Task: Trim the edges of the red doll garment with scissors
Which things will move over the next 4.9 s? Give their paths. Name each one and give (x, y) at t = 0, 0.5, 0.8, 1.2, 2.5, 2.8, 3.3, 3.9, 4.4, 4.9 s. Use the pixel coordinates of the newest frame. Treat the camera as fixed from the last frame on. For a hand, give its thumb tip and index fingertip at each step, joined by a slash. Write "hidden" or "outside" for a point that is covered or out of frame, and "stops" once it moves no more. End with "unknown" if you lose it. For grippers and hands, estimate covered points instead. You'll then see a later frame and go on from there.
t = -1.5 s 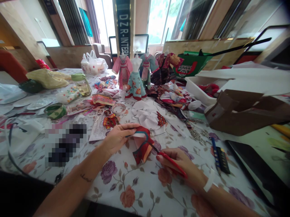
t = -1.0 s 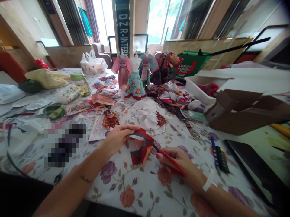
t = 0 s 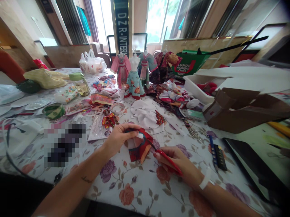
red-handled scissors: (161, 154) (161, 152) (161, 152) (173, 139) (167, 148) (166, 150) (172, 142) (162, 154) stops
red doll garment with blue trim: (141, 145) (142, 143) (142, 143) (144, 148) (148, 151) (146, 153) (146, 151) (143, 145) stops
left hand: (139, 132)/(140, 127) (134, 130)/(137, 125) (132, 129)/(134, 124) (148, 149)/(156, 146) (152, 157)/(157, 148) (151, 154)/(153, 150) (148, 146)/(151, 142) (141, 137)/(142, 130) (142, 139)/(145, 132) (143, 141)/(146, 133)
right hand: (153, 154)/(162, 165) (153, 152)/(162, 162) (152, 154)/(162, 163) (159, 149)/(161, 142) (156, 152)/(160, 151) (155, 154)/(158, 152) (162, 144)/(164, 145) (159, 151)/(163, 163) (156, 156)/(163, 167) (154, 158)/(163, 168)

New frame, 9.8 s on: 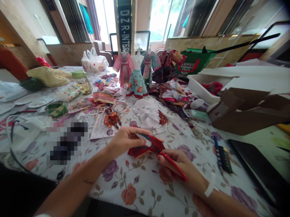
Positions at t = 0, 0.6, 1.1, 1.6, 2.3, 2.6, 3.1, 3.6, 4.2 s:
left hand: (148, 143)/(150, 133) (148, 143)/(150, 132) (148, 143)/(150, 133) (147, 142)/(150, 132) (149, 144)/(151, 134) (150, 143)/(151, 133) (151, 146)/(152, 135) stops

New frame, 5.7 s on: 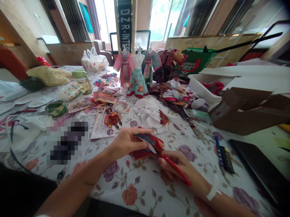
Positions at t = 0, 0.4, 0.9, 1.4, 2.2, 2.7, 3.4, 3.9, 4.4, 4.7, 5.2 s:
left hand: (149, 146)/(152, 131) (150, 147)/(153, 131) (151, 148)/(153, 131) (151, 148)/(153, 132) (152, 149)/(154, 133) (152, 151)/(155, 134) (153, 153)/(155, 134) (153, 153)/(156, 135) (153, 154)/(157, 136) stops

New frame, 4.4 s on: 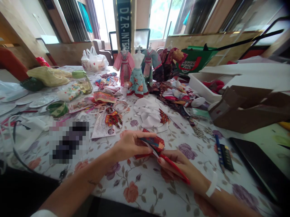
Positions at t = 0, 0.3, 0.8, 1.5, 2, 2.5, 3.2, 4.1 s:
left hand: (154, 153)/(158, 135) (154, 153)/(158, 134) (155, 154)/(158, 135) (154, 155)/(159, 135) (154, 155)/(158, 136) (154, 156)/(159, 137) (155, 155)/(159, 137) (149, 134)/(154, 136)
right hand: (158, 156)/(168, 170) (157, 159)/(168, 170) (157, 161)/(168, 169) (158, 160)/(169, 170) (158, 160)/(170, 170) (159, 159)/(170, 171) (158, 162)/(168, 170) (158, 156)/(169, 166)

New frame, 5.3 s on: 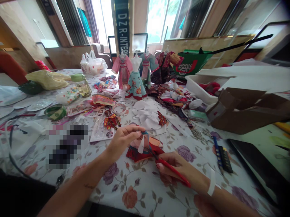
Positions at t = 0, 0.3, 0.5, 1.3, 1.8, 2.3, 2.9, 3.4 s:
red-handled scissors: (163, 163) (163, 165) (169, 157) (167, 159) stops
left hand: (143, 133)/(145, 130) (145, 139)/(145, 131) (146, 140)/(146, 131) (148, 150)/(153, 140) (148, 151)/(154, 142) stops
right hand: (155, 168)/(166, 175) (155, 171)/(166, 176) (159, 160)/(170, 171) (159, 163)/(170, 173) (158, 164)/(169, 171) (158, 164)/(169, 171) (159, 161)/(168, 171) (159, 161)/(171, 172)

